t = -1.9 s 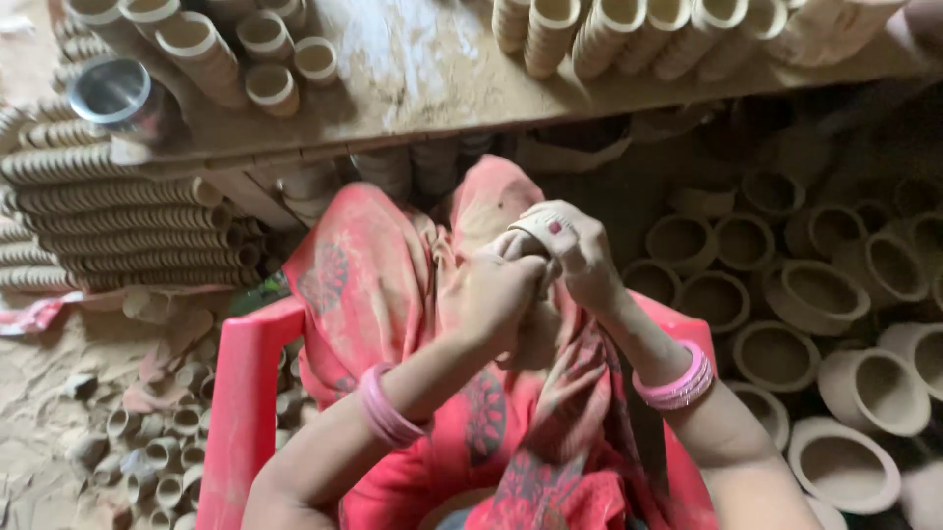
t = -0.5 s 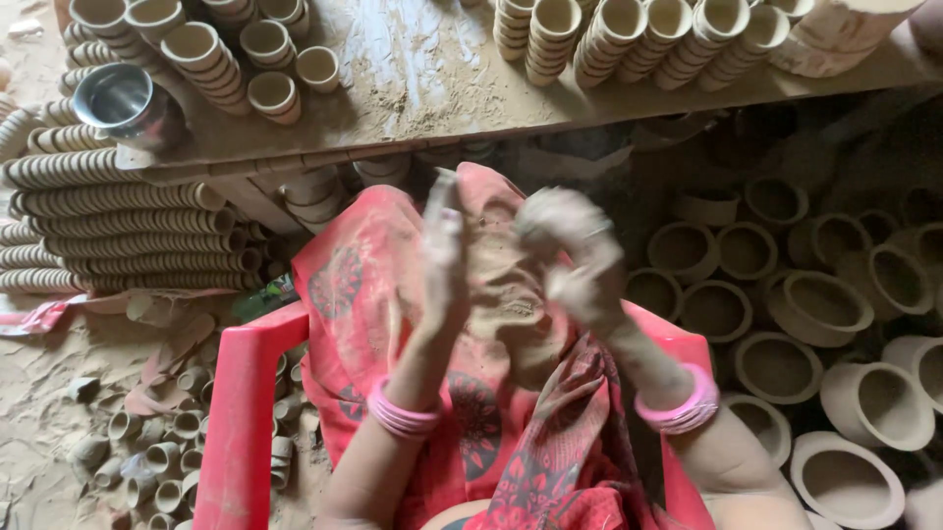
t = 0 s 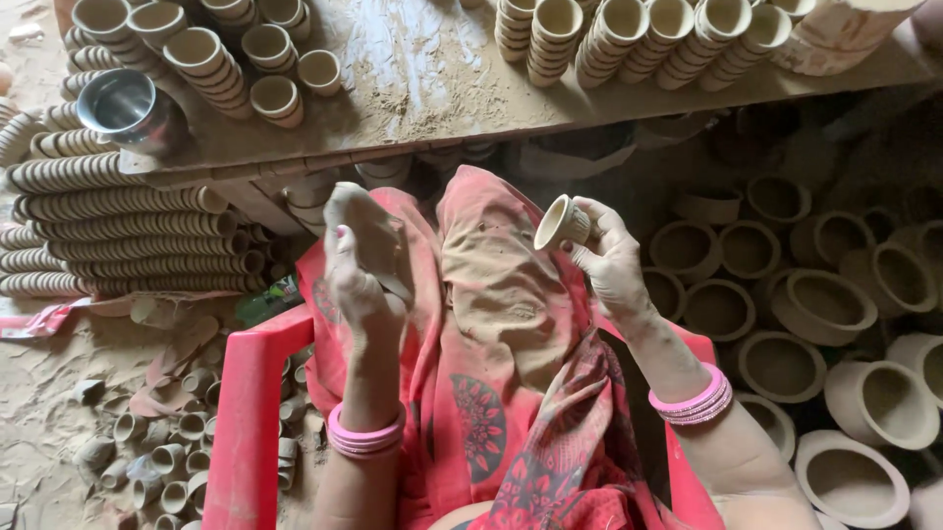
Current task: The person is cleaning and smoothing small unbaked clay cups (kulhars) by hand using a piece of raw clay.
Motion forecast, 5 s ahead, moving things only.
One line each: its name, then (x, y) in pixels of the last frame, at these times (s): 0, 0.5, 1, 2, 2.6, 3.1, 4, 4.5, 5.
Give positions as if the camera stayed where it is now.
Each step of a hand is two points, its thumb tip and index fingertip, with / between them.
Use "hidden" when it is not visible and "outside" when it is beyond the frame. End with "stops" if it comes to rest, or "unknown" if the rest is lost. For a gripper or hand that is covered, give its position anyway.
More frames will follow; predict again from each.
small patterned clay cup: (561, 224) (517, 253) (528, 259) (524, 246) (549, 235) (556, 241) (539, 242) stops
flat clay-coloured smoothing piece: (371, 236) (491, 263) (484, 260) (497, 280) (498, 262) (489, 247) (483, 241) (522, 255) (502, 250)
left hand: (339, 230)/(342, 190) (463, 242)/(498, 221) (449, 241)/(477, 221) (469, 246)/(503, 220) (469, 245)/(499, 215) (468, 242)/(482, 197) (468, 251)/(477, 202) (526, 233)/(506, 171) (570, 285)/(559, 222)
right hand: (563, 245)/(575, 202) (534, 282)/(551, 219) (528, 284)/(555, 243) (546, 270)/(542, 250) (592, 231)/(566, 221) (597, 221)/(561, 212) (558, 259)/(544, 242) (542, 283)/(531, 273) (555, 267)/(545, 249)

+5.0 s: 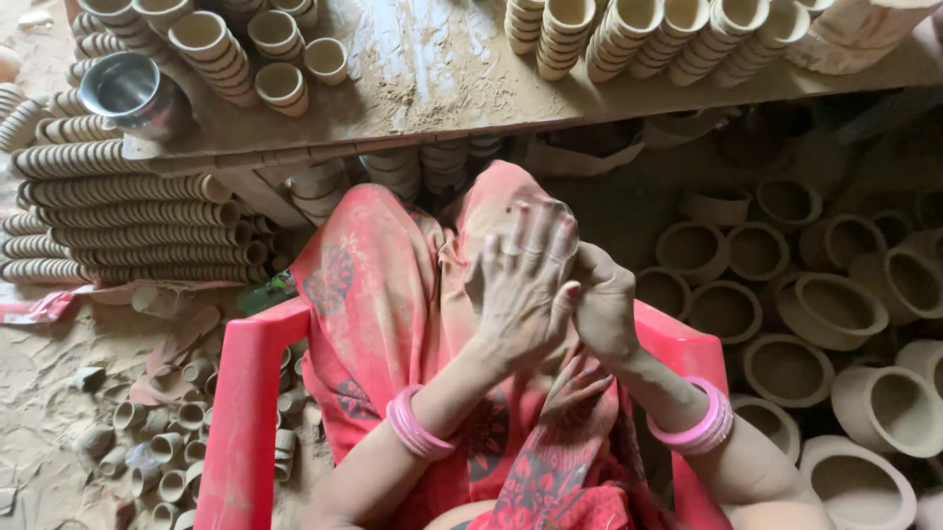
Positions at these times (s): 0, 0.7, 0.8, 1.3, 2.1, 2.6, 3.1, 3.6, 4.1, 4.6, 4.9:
small patterned clay cup: (548, 240) (548, 238) (549, 238) (579, 226) (550, 238) (549, 239) (539, 250) (545, 253) (537, 254) (553, 233) (547, 250)
flat clay-coloured smoothing piece: (508, 247) (482, 241) (495, 242) (488, 238) (477, 232) (497, 252) (482, 242) (466, 232) (450, 222) hidden hidden
left hand: (576, 283)/(566, 220) (456, 221)/(475, 180) (473, 230)/(492, 182) (560, 285)/(558, 220) (461, 224)/(474, 187) (462, 243)/(503, 228) (518, 232)/(507, 170) (531, 228)/(518, 170) (468, 203)/(470, 162) (566, 313)/(560, 241) (536, 232)/(531, 171)
right hand: (561, 266)/(551, 248) (579, 251)/(558, 226) (579, 248)/(557, 226) (587, 249)/(573, 232) (587, 251)/(565, 229) (561, 279)/(556, 252) (548, 284)/(538, 261) (553, 291)/(534, 272) (562, 297)/(545, 280) (560, 275)/(556, 251) (550, 297)/(534, 279)

